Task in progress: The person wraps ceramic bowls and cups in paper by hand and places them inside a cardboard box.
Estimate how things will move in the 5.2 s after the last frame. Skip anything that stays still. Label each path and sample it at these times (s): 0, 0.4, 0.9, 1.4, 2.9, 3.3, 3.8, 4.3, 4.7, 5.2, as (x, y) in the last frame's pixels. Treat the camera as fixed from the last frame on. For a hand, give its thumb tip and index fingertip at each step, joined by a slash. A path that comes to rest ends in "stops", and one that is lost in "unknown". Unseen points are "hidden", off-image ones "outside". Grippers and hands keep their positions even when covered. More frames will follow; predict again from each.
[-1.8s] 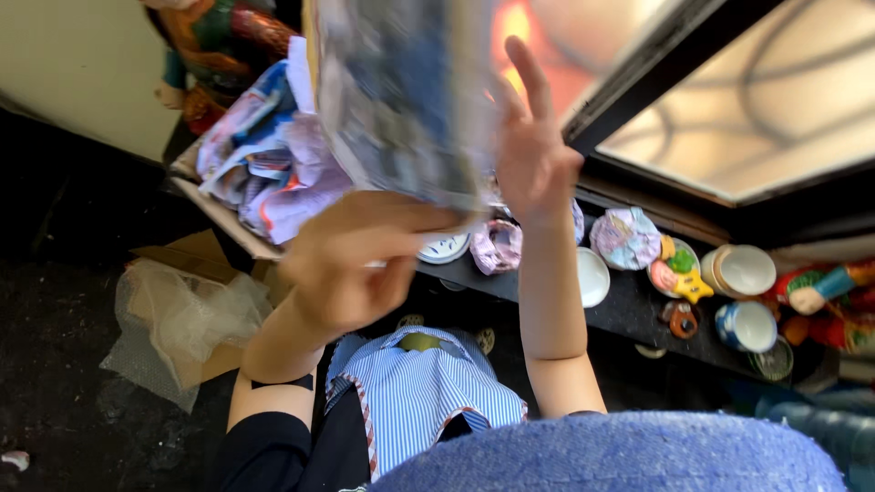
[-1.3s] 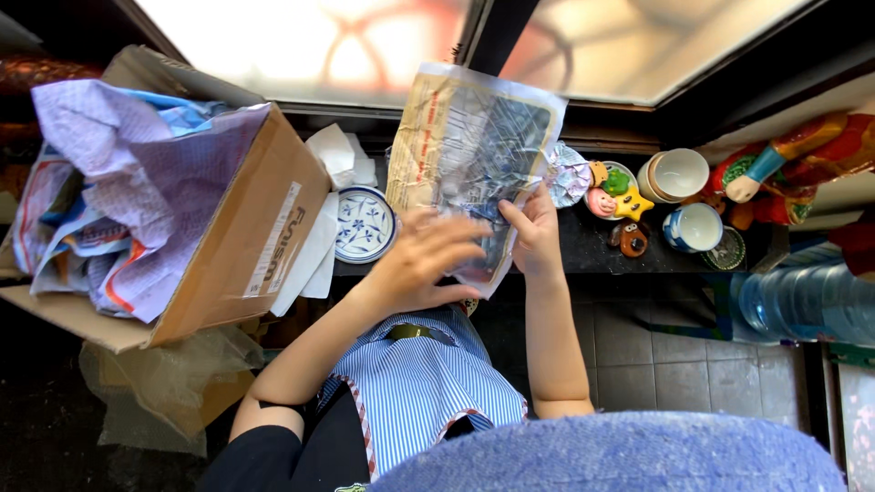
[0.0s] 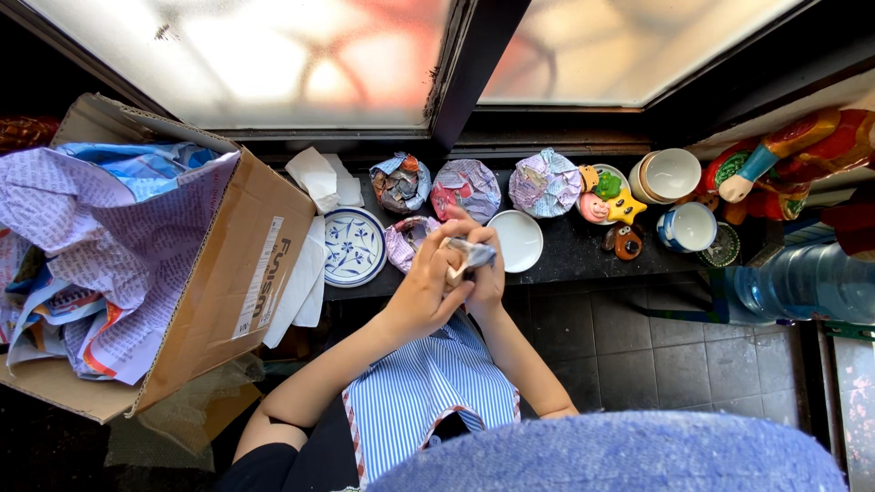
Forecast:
yellow and dark blue printed paper: (465, 256) (457, 248) (427, 211) (466, 215) (416, 241) (417, 247) (420, 244) (443, 243) (464, 177) (460, 175)
cup wrapped in lilac paper: (409, 242) (409, 242) (409, 242) (409, 242) (415, 245) (417, 247) (419, 244) (438, 244) (461, 180) (459, 178)
left hand: (472, 292)/(461, 259) (452, 241)/(466, 228) (411, 214)/(422, 184) (431, 229)/(444, 201) (417, 260)/(405, 239) (422, 275)/(406, 238) (419, 282)/(402, 226) (397, 267)/(378, 210) (425, 220)/(384, 157) (420, 214)/(398, 152)
right hand: (478, 252)/(466, 244) (464, 250)/(461, 237) (436, 228)/(436, 179) (447, 219)/(449, 197) (429, 258)/(428, 242) (438, 251)/(438, 237) (430, 265)/(446, 221) (425, 270)/(448, 202) (443, 201)/(475, 147) (443, 211)/(470, 146)

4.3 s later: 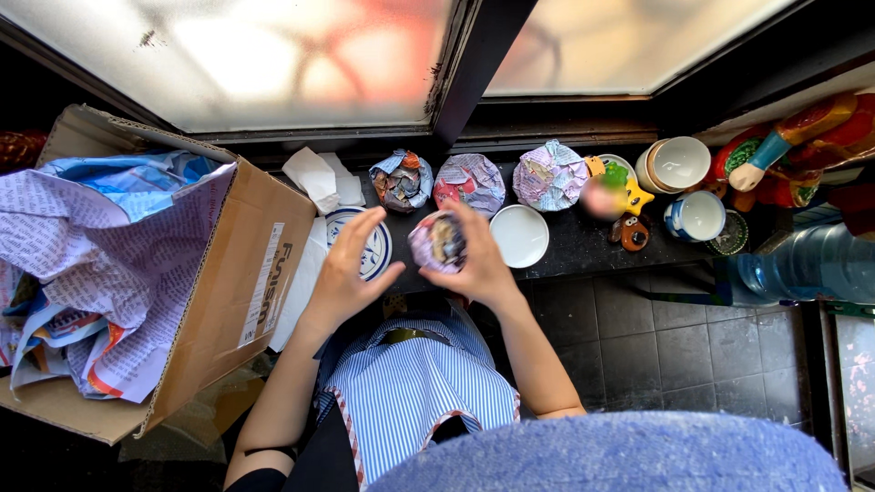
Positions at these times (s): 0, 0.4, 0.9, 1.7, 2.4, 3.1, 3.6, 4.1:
yellow and dark blue printed paper: (444, 242) (466, 173) (463, 172) (470, 175) stops
cup wrapped in lilac paper: (439, 243) (464, 176) (463, 174) (469, 179) stops
white ceramic lid: (518, 235) (518, 235) (518, 235) (497, 248) (448, 258) stops
white tissue: (312, 174) (312, 174) (312, 174) (312, 174) (359, 191) (448, 257) (435, 278) (447, 276)
left hand: (398, 267)/(377, 210) (425, 218)/(382, 154) (421, 211)/(397, 148) (368, 237)/(350, 205) (354, 228)/(348, 216) (452, 297)/(430, 220) (445, 293)/(429, 224) (452, 297)/(434, 226)
right hand: (426, 270)/(450, 200) (444, 198)/(477, 142) (444, 208)/(471, 141) (520, 242)/(523, 229) (480, 248)/(488, 229) (460, 257)/(467, 247) (430, 290)/(430, 280) (455, 289)/(444, 277)

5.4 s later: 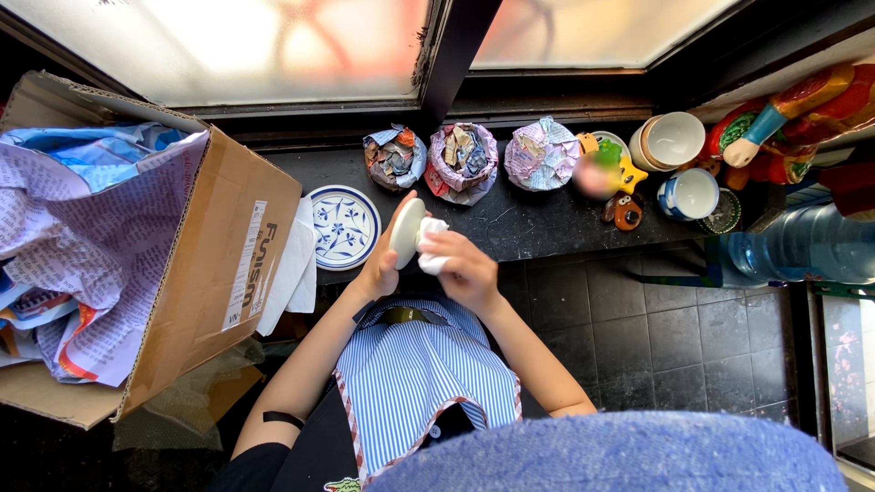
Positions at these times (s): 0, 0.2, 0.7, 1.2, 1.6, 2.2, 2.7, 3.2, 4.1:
white ceramic lid: (409, 232) (418, 233) (405, 227) (419, 237) (421, 237) (343, 251) (386, 248) (459, 241) (438, 238)
white tissue: (433, 243) (441, 214) (420, 254) (444, 226) (433, 261) (307, 145) (287, 166) stops
left hand: (390, 251)/(412, 195) (398, 254)/(417, 199) (380, 239)/(410, 192) (404, 261)/(417, 201) (410, 263)/(420, 202) (308, 284)/(348, 210) (395, 278)/(365, 209) (460, 282)/(448, 199) (458, 276)/(408, 218)
right hand: (433, 256)/(437, 258) (437, 226)/(444, 222) (420, 271)/(420, 272) (437, 240)/(446, 237) (440, 262)/(449, 258) (322, 155)/(315, 145) (393, 208)/(389, 192) (483, 244)/(486, 221) (464, 228)/(486, 232)

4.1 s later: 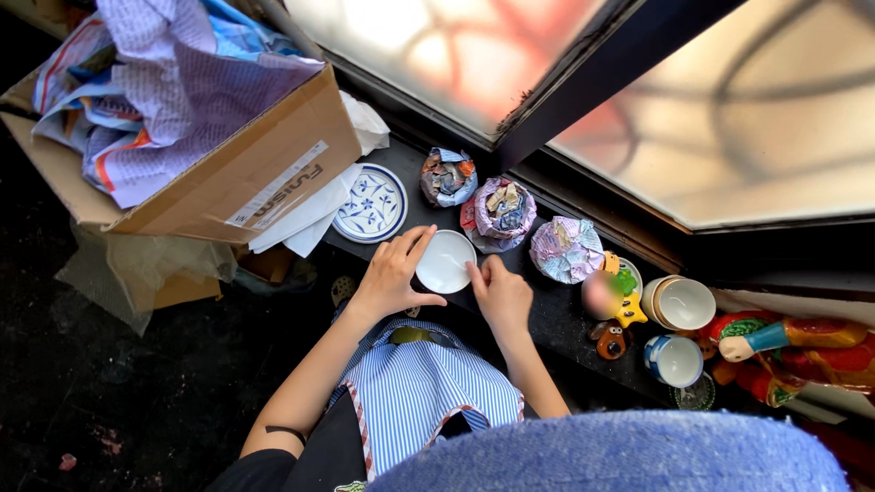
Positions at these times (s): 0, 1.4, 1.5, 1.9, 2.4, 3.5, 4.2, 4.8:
white ceramic lid: (444, 261) (436, 281) (436, 283) (482, 300) (537, 320) (433, 278) stops
lilac and blue printed paper sheet: (191, 89) (408, 213) (424, 225) (408, 253) (422, 270) (436, 290) (446, 292) (444, 292)
left hand: (443, 300)/(432, 227) (269, 161)/(245, 144) (320, 169)/(303, 160) (352, 190)/(346, 182) (377, 212)/(373, 205) (389, 213)/(399, 209) (401, 288)/(410, 275) (426, 278)/(424, 256)
right hand: (470, 266)/(487, 281) (517, 204)/(540, 192) (518, 234)/(528, 232) (465, 304)/(478, 284) (558, 317)/(551, 303) (453, 281)/(464, 268) (451, 275)/(461, 266) (446, 275)/(456, 265)

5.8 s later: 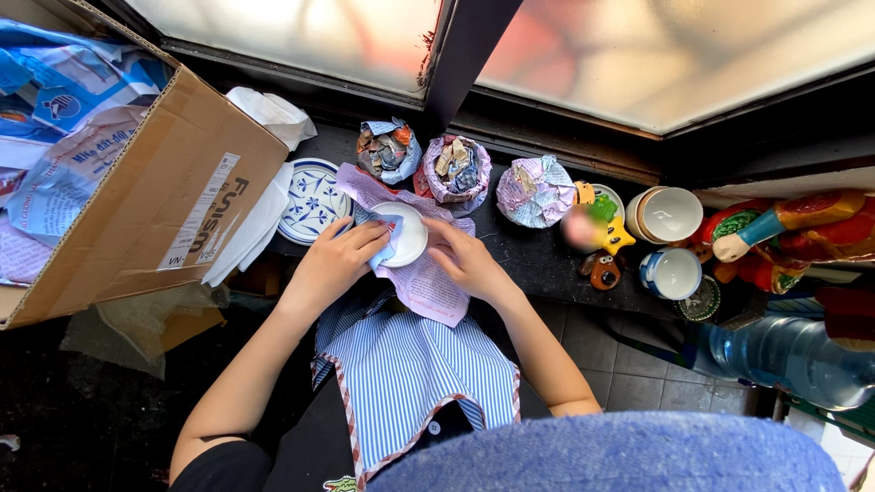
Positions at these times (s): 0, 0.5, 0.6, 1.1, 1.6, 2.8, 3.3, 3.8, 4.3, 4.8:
lilac and blue printed paper sheet: (409, 250) (414, 247) (412, 242) (403, 231) (396, 230) (404, 227) stops
left hand: (372, 263)/(387, 235) (368, 276)/(385, 244) (380, 278)/(387, 243) (379, 265)/(389, 245) (385, 273)/(401, 261) (371, 266)/(360, 263) (369, 280)/(368, 266) (374, 277)/(371, 269) (376, 273)/(381, 262) (378, 268)/(385, 254)
right hand: (432, 251)/(423, 221) (458, 302)/(444, 290) (453, 292)/(446, 285) (420, 222)/(423, 218) (411, 218)/(421, 217) (407, 273)/(401, 254) (397, 279)/(404, 259) (399, 281)/(401, 262) (401, 273)/(407, 262) (406, 275)/(406, 262)

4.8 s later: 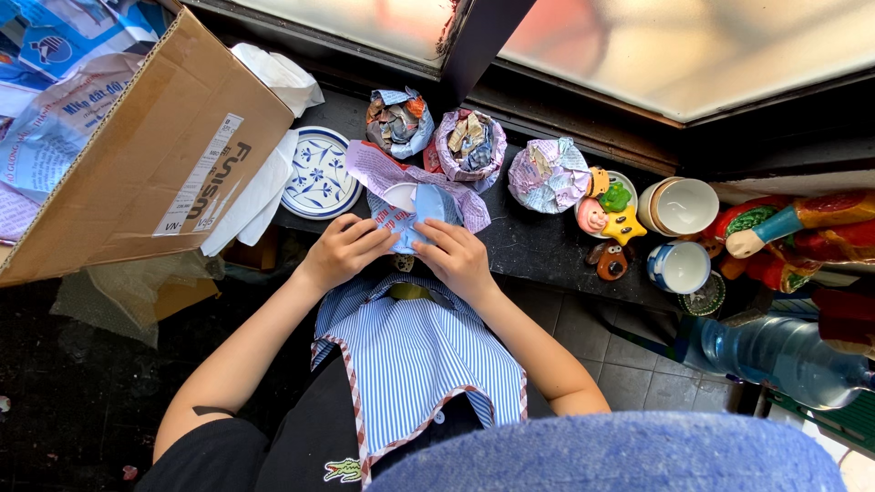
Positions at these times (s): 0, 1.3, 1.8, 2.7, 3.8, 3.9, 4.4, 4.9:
lilac and blue printed paper sheet: (416, 205) (412, 204) (419, 204) (416, 202) (413, 200) (413, 200) (399, 198) (405, 197)
left hand: (388, 248)/(397, 234) (407, 255)/(425, 250) (397, 253)/(417, 241) (393, 250)/(410, 241) (409, 251)/(402, 243) (408, 250)/(402, 243) (412, 246)/(425, 238) (410, 249)/(417, 235)
right hand: (416, 257)/(417, 244) (430, 252)/(430, 243) (435, 247)/(431, 233) (435, 247)/(427, 232) (444, 239)/(434, 231) (441, 237)/(435, 230) (431, 229)/(421, 208) (434, 238)/(429, 228)

